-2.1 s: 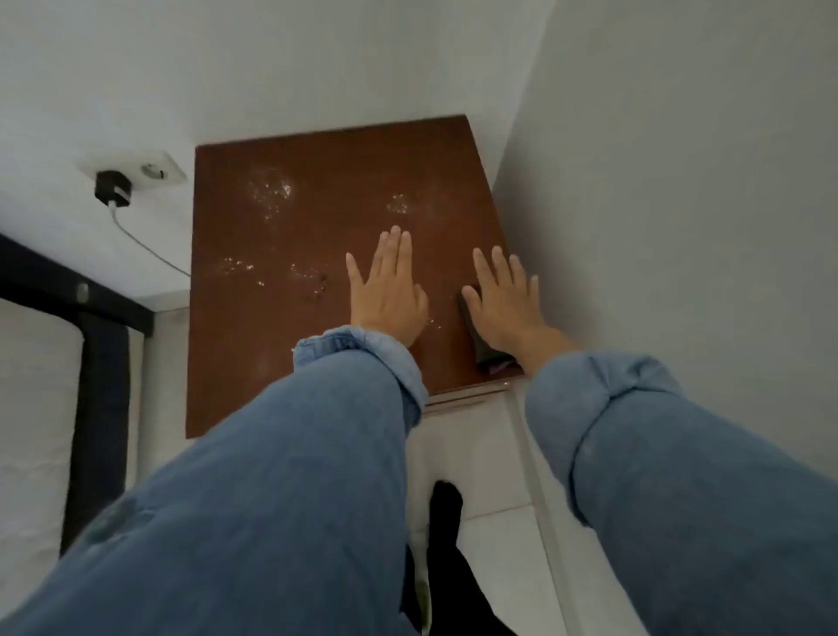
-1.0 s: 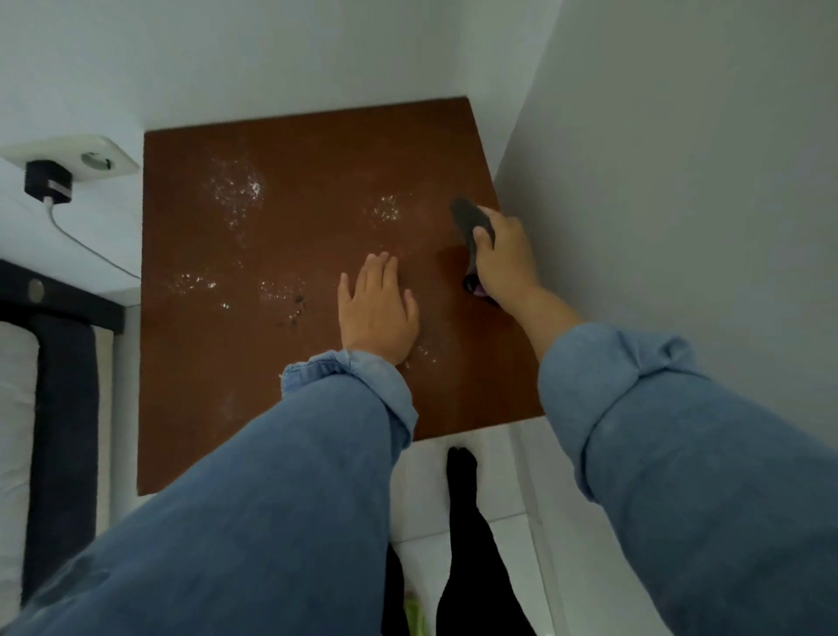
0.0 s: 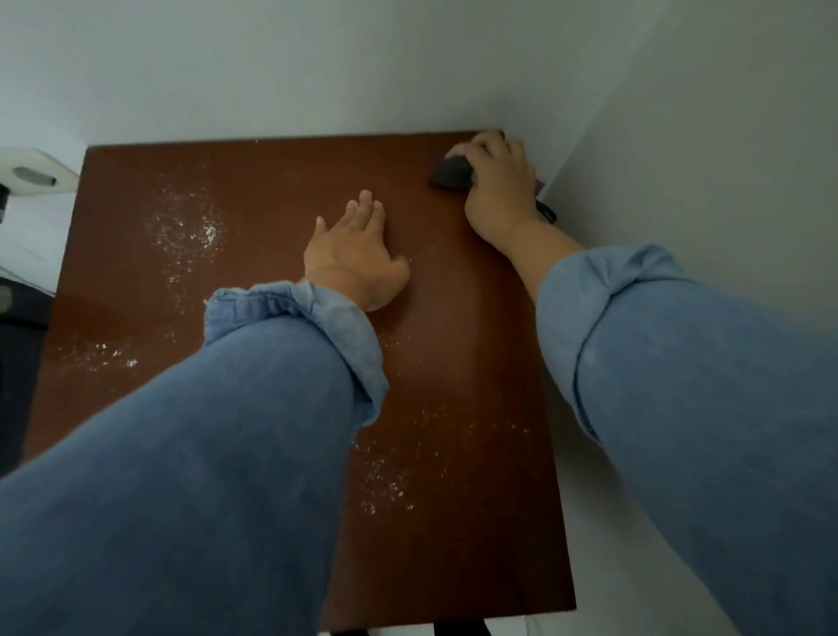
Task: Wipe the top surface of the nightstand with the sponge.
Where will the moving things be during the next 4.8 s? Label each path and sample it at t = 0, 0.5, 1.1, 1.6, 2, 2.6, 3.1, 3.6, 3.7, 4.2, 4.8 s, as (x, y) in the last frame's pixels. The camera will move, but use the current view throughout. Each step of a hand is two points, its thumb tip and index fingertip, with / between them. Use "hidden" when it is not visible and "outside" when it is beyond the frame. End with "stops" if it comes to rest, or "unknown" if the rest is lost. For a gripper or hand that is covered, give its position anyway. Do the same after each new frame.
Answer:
dark gray and purple sponge: (465, 174) (485, 395) (487, 426) outside outside (458, 375) (401, 151) (391, 242) (389, 295) (398, 443) (396, 455)
left hand: (401, 251)/(375, 193) (410, 257)/(375, 201) (436, 436)/(416, 370) (439, 471)/(417, 402) (439, 473)/(414, 402) (358, 370)/(352, 318) (334, 361)/(342, 305) (333, 360)/(340, 306) (335, 360)/(339, 304) (331, 361)/(336, 307) (328, 529)/(327, 454)
right hand: (484, 183)/(450, 155) (512, 394)/(481, 372) (515, 403)/(474, 376) (553, 623)/(511, 589) outside/(565, 617) (477, 329)/(446, 304) (428, 137)/(408, 115) (419, 233)/(397, 217) (418, 287)/(394, 269) (428, 430)/(399, 411) (431, 424)/(393, 403)

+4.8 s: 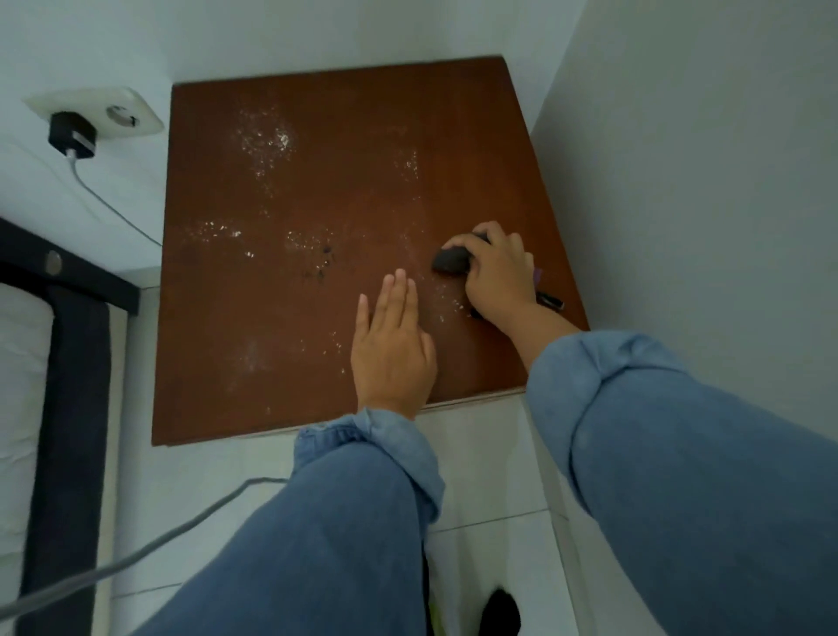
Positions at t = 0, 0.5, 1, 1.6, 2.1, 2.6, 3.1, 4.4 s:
dark gray and purple sponge: (462, 261) (487, 375) (512, 372) (408, 103) (397, 82) (404, 202) (403, 208) (472, 391)
left hand: (414, 327)/(404, 281) (411, 340)/(401, 297) (415, 338)/(405, 303) (369, 184)/(351, 148) (374, 184)/(350, 144) (370, 183)/(349, 144) (366, 273)/(348, 233) (369, 289)/(351, 246)
right hand: (479, 258)/(447, 249) (510, 373)/(472, 365) (525, 352)/(486, 352) (418, 87)/(394, 74) (404, 69)/(388, 60) (413, 202)/(392, 191) (418, 208)/(391, 197) (479, 377)/(449, 371)

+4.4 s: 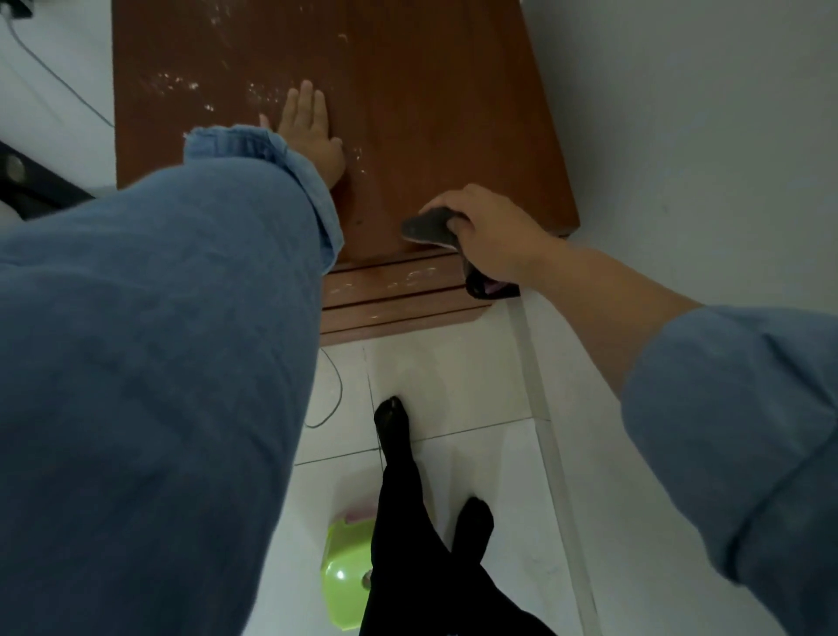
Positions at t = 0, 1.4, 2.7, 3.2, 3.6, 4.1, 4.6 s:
dark gray and purple sponge: (444, 233) outside (339, 142) (370, 270) (353, 223) (252, 27) outside
left hand: (336, 135)/(316, 89) (281, 62)/(264, 16) (294, 167)/(281, 118) (296, 172)/(283, 126) (294, 173)/(282, 122) (206, 91)/(192, 47) (201, 93)/(196, 54)
right hand: (450, 214)/(420, 214) outside (345, 132)/(318, 126) (377, 258)/(352, 252) (358, 202)/(335, 198) outside outside

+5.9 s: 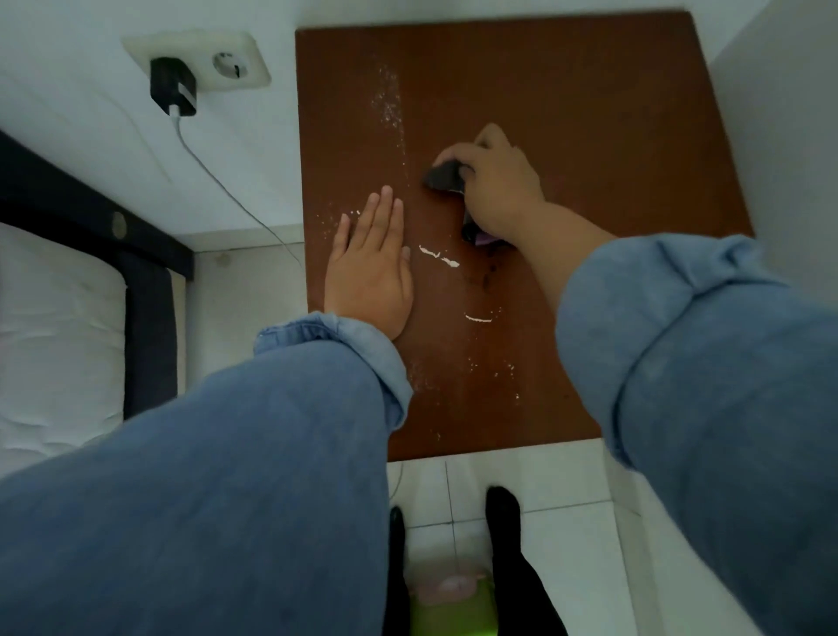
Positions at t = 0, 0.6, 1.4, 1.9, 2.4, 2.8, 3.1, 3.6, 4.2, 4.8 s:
dark gray and purple sponge: (456, 184) (467, 336) (527, 480) (521, 256) (496, 272) (520, 446) (549, 477) (458, 241) (376, 18) (387, 179)
left hand: (399, 245)/(391, 197) (402, 261)/(393, 211) (406, 388)/(393, 334) (410, 387)/(396, 332) (404, 381)/(391, 327) (408, 383)/(392, 331) (410, 388)/(396, 334) (368, 285)/(348, 233) (353, 222)/(338, 175) (348, 221)/(334, 175)
right hand: (466, 160)/(435, 165) (478, 312)/(444, 316) (534, 456)/(504, 466) (532, 232)/(502, 227) (505, 245)/(481, 249) (526, 423)/(502, 426) (544, 447)/(511, 445) (455, 204)/(435, 189) outside (397, 163)/(376, 158)

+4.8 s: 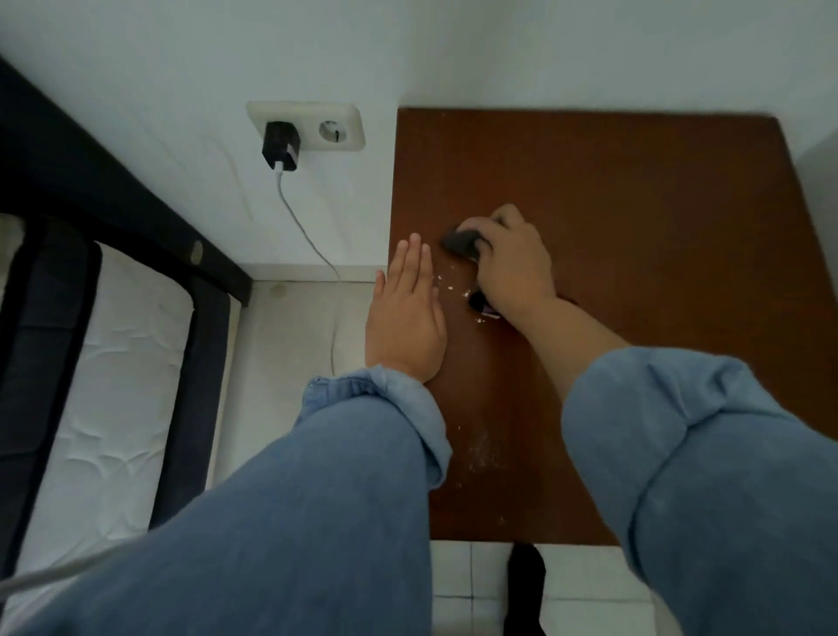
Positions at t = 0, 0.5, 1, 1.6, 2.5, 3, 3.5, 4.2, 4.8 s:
dark gray and purple sponge: (470, 249) (480, 309) (481, 335) (490, 538) (549, 408) (467, 137) (412, 118) (423, 253) (418, 271)
left hand: (430, 286)/(421, 241) (427, 307)/(420, 259) (423, 399)/(416, 344) (425, 403)/(419, 349) (430, 404)/(425, 348) (409, 325)/(387, 279) (413, 328)/(387, 277) (407, 329)/(384, 277) (397, 417)/(354, 387)
right hand: (483, 236)/(462, 228) (495, 299)/(471, 288) (492, 321)/(465, 315) (506, 525)/(478, 505) (552, 365)/(530, 390) (476, 121)/(470, 107) (423, 95)/(421, 92) (425, 236)/(407, 235) (423, 257)/(402, 248)

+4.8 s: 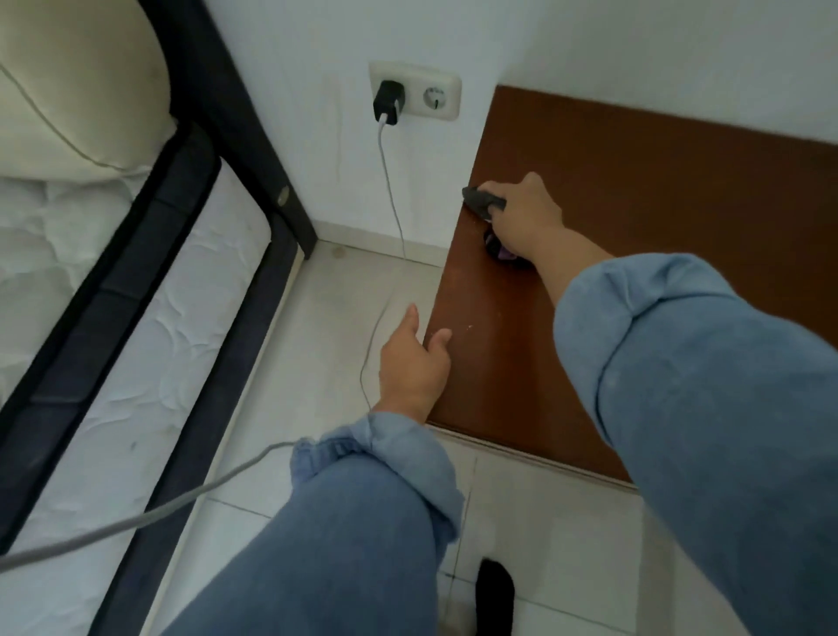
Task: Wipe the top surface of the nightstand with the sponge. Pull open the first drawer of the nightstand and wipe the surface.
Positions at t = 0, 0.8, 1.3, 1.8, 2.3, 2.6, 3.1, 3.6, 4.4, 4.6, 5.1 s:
dark gray and purple sponge: (488, 212) (467, 312) (444, 397) (569, 540) (784, 572) (783, 557) outside (777, 601) (548, 533) (461, 514) (561, 598)
brown wooden drawer with white scuffs: (609, 494) (609, 494) (609, 494) (609, 494) (605, 506) (608, 503) (612, 565) (600, 552) (614, 587) (607, 593) (604, 566)
left hand: (445, 327)/(410, 300) (463, 442)/(445, 397) (424, 425)/(429, 405) (457, 443)/(423, 400) (488, 453)/(429, 393) (509, 459)/(426, 385) (471, 498)/(388, 442) (435, 488)/(403, 448) (391, 478)/(411, 485) (388, 483)/(411, 488) (432, 561)/(429, 497)
right hand: (497, 199)/(479, 191) (475, 303)/(468, 287) (463, 385)/(445, 398) (572, 526)/(567, 491) (784, 568)/outside (798, 561)/outside outside (807, 602)/(787, 559) (569, 531)/(573, 497) (473, 511)/(478, 473) (581, 598)/(588, 558)

